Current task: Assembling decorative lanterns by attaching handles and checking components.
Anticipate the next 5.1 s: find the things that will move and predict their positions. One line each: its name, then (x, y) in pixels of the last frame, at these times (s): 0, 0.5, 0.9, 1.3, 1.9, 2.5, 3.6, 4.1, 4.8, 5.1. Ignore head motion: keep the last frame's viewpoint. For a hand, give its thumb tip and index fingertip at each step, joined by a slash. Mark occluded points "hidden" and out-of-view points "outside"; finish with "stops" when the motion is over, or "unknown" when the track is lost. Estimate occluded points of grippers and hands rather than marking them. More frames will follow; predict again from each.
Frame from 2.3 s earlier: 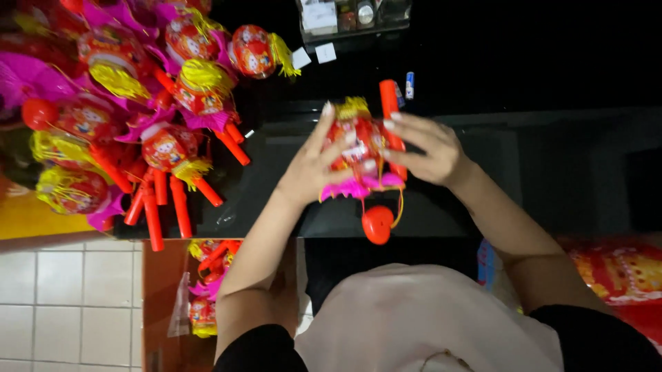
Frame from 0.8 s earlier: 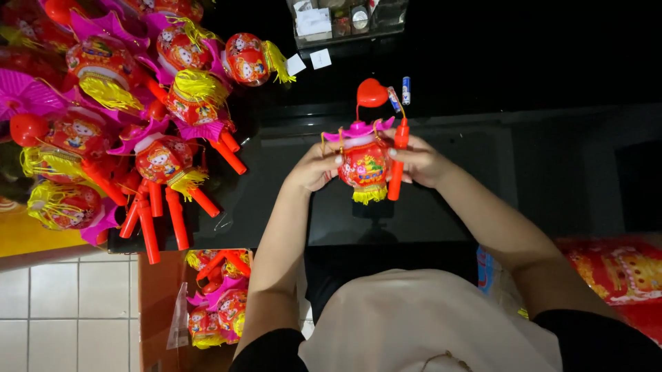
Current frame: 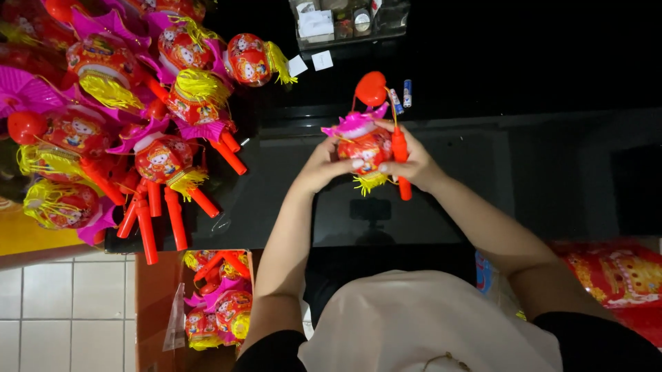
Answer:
red toy lantern with pink roof and yellow tassel: (363, 148) (361, 161) (362, 157) (367, 164) (350, 130) (368, 152) (369, 162) (367, 175) (365, 163) (346, 150)
red plastic handle tube: (402, 168) (408, 168) (408, 170) (400, 168) (402, 148) (400, 144) (399, 151) (400, 162) (401, 157) (407, 145)
left hand: (363, 164)/(362, 135) (349, 166)/(365, 145) (360, 169)/(366, 138) (347, 162)/(364, 139) (315, 127)/(357, 129) (340, 160)/(355, 137) (366, 189)/(356, 143) (364, 188)/(371, 176) (359, 181)/(365, 173) (353, 176)/(329, 140)
right hand: (376, 172)/(377, 126) (387, 159)/(382, 134) (392, 151)/(384, 136) (403, 136)/(391, 148) (408, 131)/(382, 131) (398, 137)/(383, 112) (397, 187)/(390, 169) (386, 198)/(397, 187) (393, 189)/(395, 168) (395, 148)/(394, 125)

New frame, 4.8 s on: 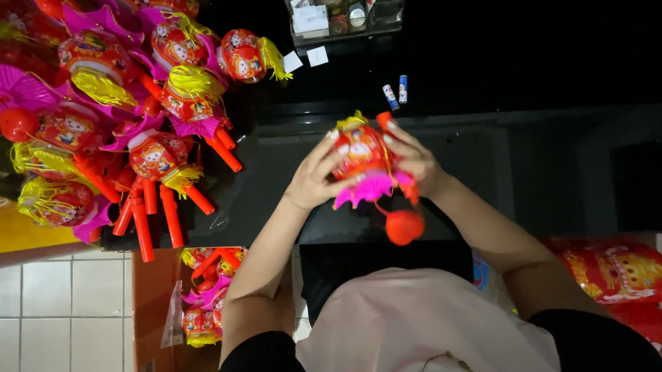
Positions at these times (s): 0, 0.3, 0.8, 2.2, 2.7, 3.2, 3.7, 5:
red toy lantern with pink roof and yellow tassel: (361, 157) (341, 145) (277, 146) (265, 141) stops
red plastic handle tube: (396, 151) (402, 139) (389, 140) (379, 125) (384, 119) (384, 115) (383, 119) (384, 121)
left hand: (354, 176)/(360, 167) (348, 170)/(324, 134) (305, 158)/(273, 151) (358, 112)/(362, 98) (351, 109)/(356, 95) (350, 106)/(353, 94) (351, 106)/(354, 93) (343, 98)/(349, 100)
right hand: (388, 183)/(390, 162) (390, 142)/(390, 119) (389, 128)/(377, 127) (384, 135)/(381, 136) (392, 130)/(396, 126) (394, 127)/(399, 114) (393, 128)/(395, 115) (389, 129)/(390, 113)

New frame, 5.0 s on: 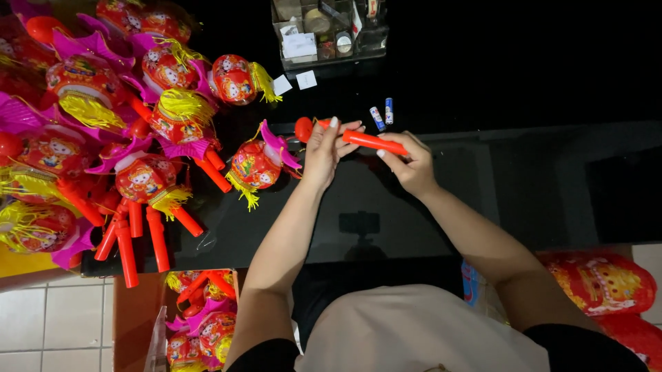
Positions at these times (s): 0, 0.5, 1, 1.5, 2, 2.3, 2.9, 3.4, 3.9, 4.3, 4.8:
red plastic handle tube: (375, 144) (351, 136) (353, 141) (359, 146) (362, 152) (363, 154) (365, 157) (363, 151) (364, 153) (368, 158) (351, 132)
blue and white AA battery: (378, 119) (378, 119) (375, 118) hidden hidden hidden (389, 122) (384, 116) (390, 122) (391, 130) (345, 113)
blue and white AA battery: (389, 111) (389, 111) (389, 111) (390, 114) (391, 117) (391, 120) (376, 124) hidden hidden hidden hidden
left hand: (335, 122)/(341, 123) (348, 131)/(339, 128) (354, 135)/(344, 131) (362, 141)/(352, 136) (369, 148)/(356, 142) (370, 151)/(357, 146) (374, 160)/(352, 151) (372, 156)/(350, 150) (374, 159)/(351, 151) (378, 164)/(356, 155) (358, 137)/(337, 145)
right hand: (380, 151)/(380, 136) (371, 147)/(374, 123) (371, 121)/(381, 108) (382, 126)/(387, 96) (387, 122)/(391, 111) (384, 121)/(384, 110) (381, 123)/(382, 112) (386, 121)/(380, 104) (380, 131)/(385, 117) (381, 134)/(371, 119) (345, 156)/(348, 120)

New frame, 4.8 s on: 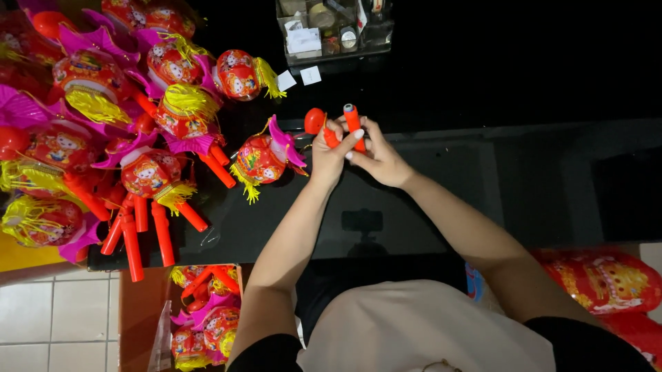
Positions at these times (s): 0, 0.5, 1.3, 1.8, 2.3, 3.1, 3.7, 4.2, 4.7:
red plastic handle tube: (355, 128) (352, 141) (358, 136) (360, 132) (365, 137) (369, 144) (366, 142) (370, 147) (369, 149)
left hand: (362, 133)/(341, 141) (318, 112)/(330, 116) (336, 118)/(337, 109) (342, 121)/(339, 105) (347, 125)/(344, 107) (349, 128)/(346, 111) (352, 131)/(348, 114) (351, 131)/(349, 115) (355, 135)/(352, 121)
right hand: (349, 152)/(351, 116) (354, 149)/(349, 137) (358, 142)/(357, 129) (360, 139)/(364, 131) (366, 136)/(365, 130) (367, 134)/(363, 142) (361, 144)/(362, 129) (368, 135)/(357, 138) (362, 137)/(357, 149)

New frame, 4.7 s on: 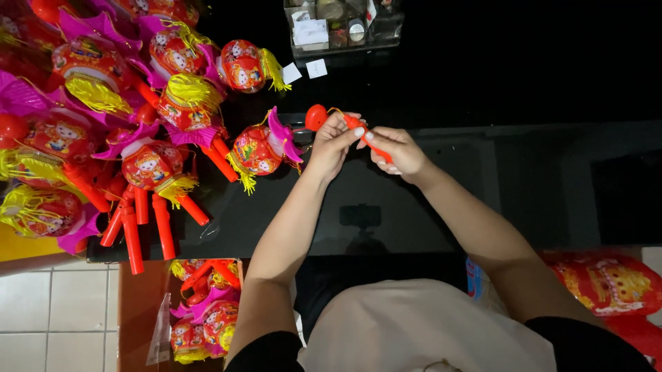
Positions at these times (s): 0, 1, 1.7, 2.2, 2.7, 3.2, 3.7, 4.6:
red toy lantern with pink roof and yellow tassel: (259, 150) (272, 155) (342, 173) (356, 190) (371, 212) (393, 264) (351, 170) (283, 142)
red plastic handle tube: (374, 146) (395, 140) (397, 166) (380, 177) (400, 182) (433, 224) (407, 168) (406, 156)
left hand: (361, 130)/(358, 116) (324, 153)/(297, 99) (324, 169)/(327, 151) (343, 184)/(348, 158) (360, 226)/(362, 166) (374, 253)/(379, 279) (351, 179)/(331, 139) (388, 129)/(400, 121)
right hand: (368, 133)/(363, 145) (382, 126)/(376, 135) (397, 145)/(385, 144) (384, 163)/(380, 165) (397, 184)/(398, 176) (452, 237)/(433, 264) (405, 149)/(392, 145) (406, 140)/(394, 150)

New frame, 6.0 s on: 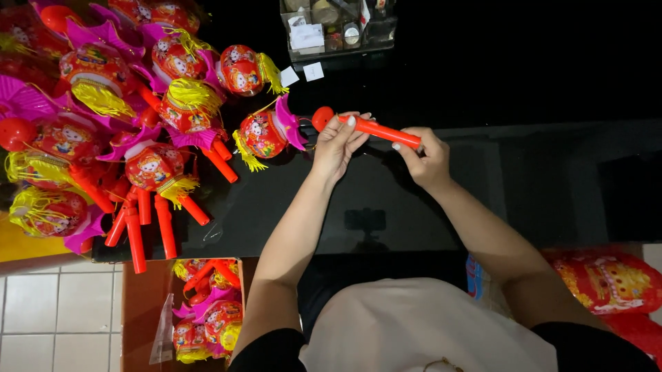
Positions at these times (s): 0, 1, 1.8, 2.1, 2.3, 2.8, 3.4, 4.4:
red plastic handle tube: (389, 133) (390, 145) (381, 154) (385, 149) (383, 151) (384, 150) (369, 161) (423, 135)
blue and white AA battery: hidden hidden hidden hidden hidden hidden (359, 131) (370, 166)
left hand: (353, 118)/(359, 111) (359, 120)/(373, 121) (361, 119)/(371, 129) (361, 122)/(374, 118) (358, 122)/(368, 123) (359, 121)/(380, 118) (351, 115)/(366, 128) (377, 132)/(391, 141)
right hand: (395, 143)/(402, 135) (385, 156)/(393, 139) (382, 158)/(379, 163) (385, 158)/(383, 151) (382, 162)/(381, 156) (382, 166)/(380, 158) (365, 179)/(361, 174) (455, 108)/(434, 115)

